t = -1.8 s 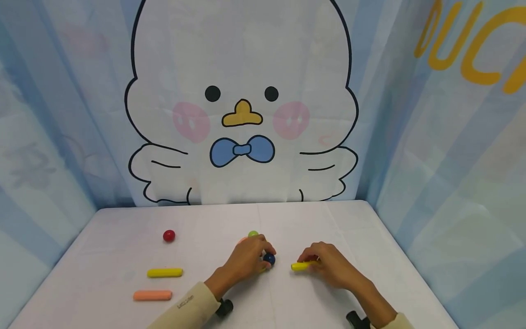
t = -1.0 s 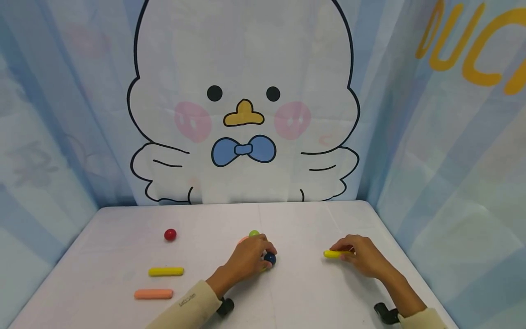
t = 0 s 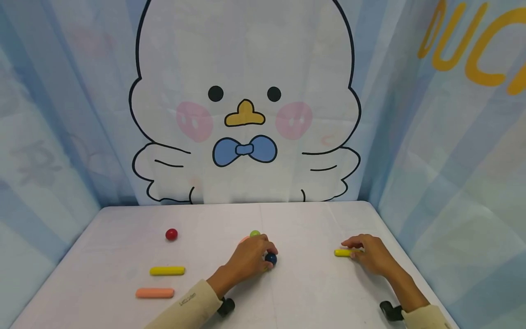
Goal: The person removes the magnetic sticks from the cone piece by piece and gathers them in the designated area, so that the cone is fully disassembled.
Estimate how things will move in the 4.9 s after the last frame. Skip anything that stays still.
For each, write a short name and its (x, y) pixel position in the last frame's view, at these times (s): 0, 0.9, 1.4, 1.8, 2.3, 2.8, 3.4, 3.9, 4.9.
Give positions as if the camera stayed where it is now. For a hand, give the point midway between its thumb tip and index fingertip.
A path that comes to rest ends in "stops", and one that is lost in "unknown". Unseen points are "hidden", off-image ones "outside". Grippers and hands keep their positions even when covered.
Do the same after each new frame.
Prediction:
curved yellow magnetic stick: hidden (255, 269) (255, 269) (255, 269) (254, 269) (255, 269) (258, 273) (264, 272) (268, 271)
left hand: (277, 259) (250, 255) (244, 259) (243, 260) (245, 262) (249, 264) (246, 262) (245, 261) (238, 258)
right hand: (347, 249) (311, 239) (281, 249) (264, 258) (255, 267) (255, 269) (258, 272) (267, 252) (270, 251)

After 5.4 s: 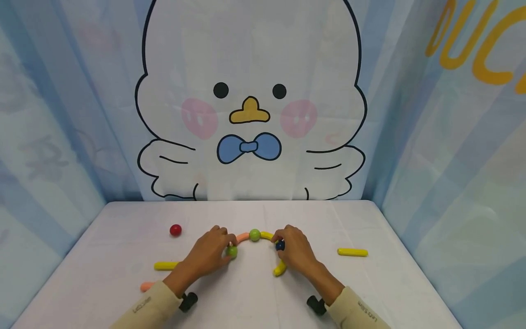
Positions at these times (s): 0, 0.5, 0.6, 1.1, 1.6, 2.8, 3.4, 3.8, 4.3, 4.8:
curved yellow magnetic stick: (280, 269) (285, 267) (286, 266) (285, 266) (286, 265) (286, 260) (286, 258) (287, 261) (301, 262) (323, 265)
left hand: (237, 252) (234, 249) (233, 249) (233, 248) (235, 248) (284, 242) stops
right hand: (277, 247) (277, 245) (277, 244) (277, 243) (277, 242) (286, 253) (285, 253) (287, 254) (302, 256) (326, 260)

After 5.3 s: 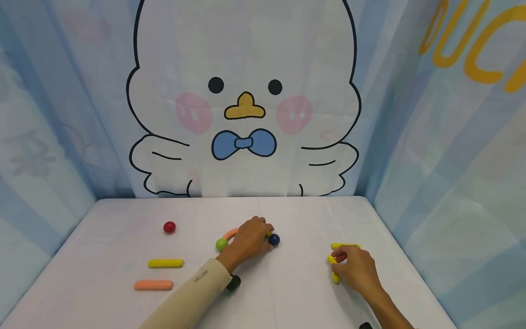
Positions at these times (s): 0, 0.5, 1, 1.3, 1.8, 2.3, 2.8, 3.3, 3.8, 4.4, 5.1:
dark blue magnetic ball: (274, 240) (272, 242) (270, 246) (268, 247) (264, 249) (260, 249) (260, 249) (258, 248) (250, 248) (221, 243) (192, 224)
green magnetic ball: (221, 245) (221, 244) (226, 236) (232, 227) (242, 222) stops
curved pink magnetic stick: (231, 233) (230, 233) (236, 227) (245, 221) (255, 219) stops
left hand: (275, 239) (276, 242) (278, 246) (276, 247) (271, 250) (267, 250) (267, 251) (265, 251) (257, 252) (227, 244) (198, 226)
right hand: (333, 260) (330, 262) (325, 253) (316, 251) (300, 248) (281, 239) (271, 228) stops

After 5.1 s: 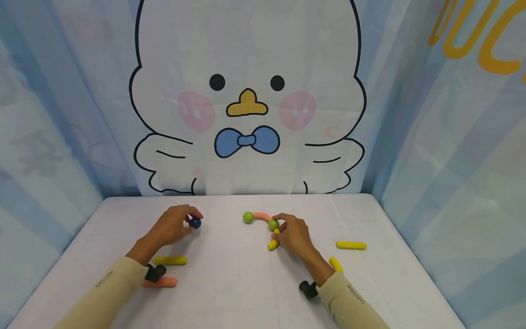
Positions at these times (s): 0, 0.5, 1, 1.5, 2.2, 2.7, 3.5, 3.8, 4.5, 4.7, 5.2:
curved yellow magnetic stick: (275, 239) (275, 240) (275, 239) (275, 240) (276, 243) (276, 243) (275, 243) (275, 243) (292, 247) (302, 248) (319, 257)
left hand: (201, 224) (195, 221) (197, 222) (221, 218) (259, 228) (270, 226) (272, 228) stops
right hand: (274, 226) (274, 226) (274, 226) (274, 226) (274, 228) (276, 236) (275, 237) (275, 237) (291, 241) (301, 242) (317, 252)

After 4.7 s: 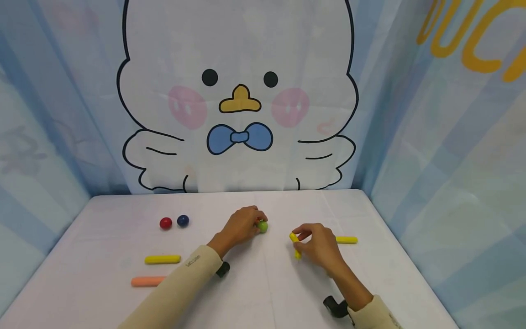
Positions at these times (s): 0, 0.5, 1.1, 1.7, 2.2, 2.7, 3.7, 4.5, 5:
curved yellow magnetic stick: (296, 244) (312, 253) (316, 265) stops
green magnetic ball: (263, 227) (261, 228) (259, 229) (258, 230) (255, 234) (253, 236) (251, 237) (251, 238) (245, 240)
green magnetic ball: hidden hidden (237, 211) (238, 210) (246, 210) (254, 212) stops
curved pink magnetic stick: hidden hidden hidden hidden (254, 218) (260, 224) stops
left hand: (264, 226) (265, 227) (265, 231) (262, 230) (261, 233) (258, 235) (257, 236) (255, 237) (250, 240)
right hand: (294, 238) (311, 247) (314, 257) (313, 253) (306, 242) (288, 233) (260, 216) stops

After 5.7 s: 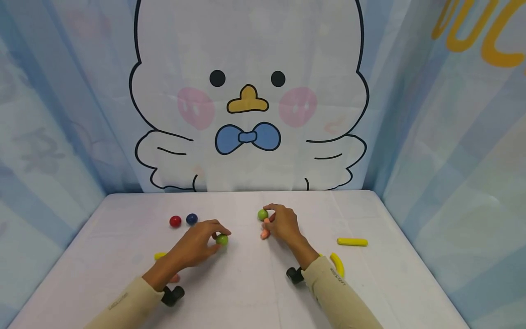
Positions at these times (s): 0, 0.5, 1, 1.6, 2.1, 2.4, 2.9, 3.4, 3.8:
green magnetic ball: (222, 240) (195, 235) (172, 236) (167, 238) stops
green magnetic ball: (263, 215) (263, 215) (263, 215) (262, 216) (261, 216) (258, 218) (257, 221) (252, 225) (253, 224)
left hand: (228, 241) (200, 235) (179, 236) (173, 237) (174, 233) (189, 228) (225, 231) (251, 226) (257, 224)

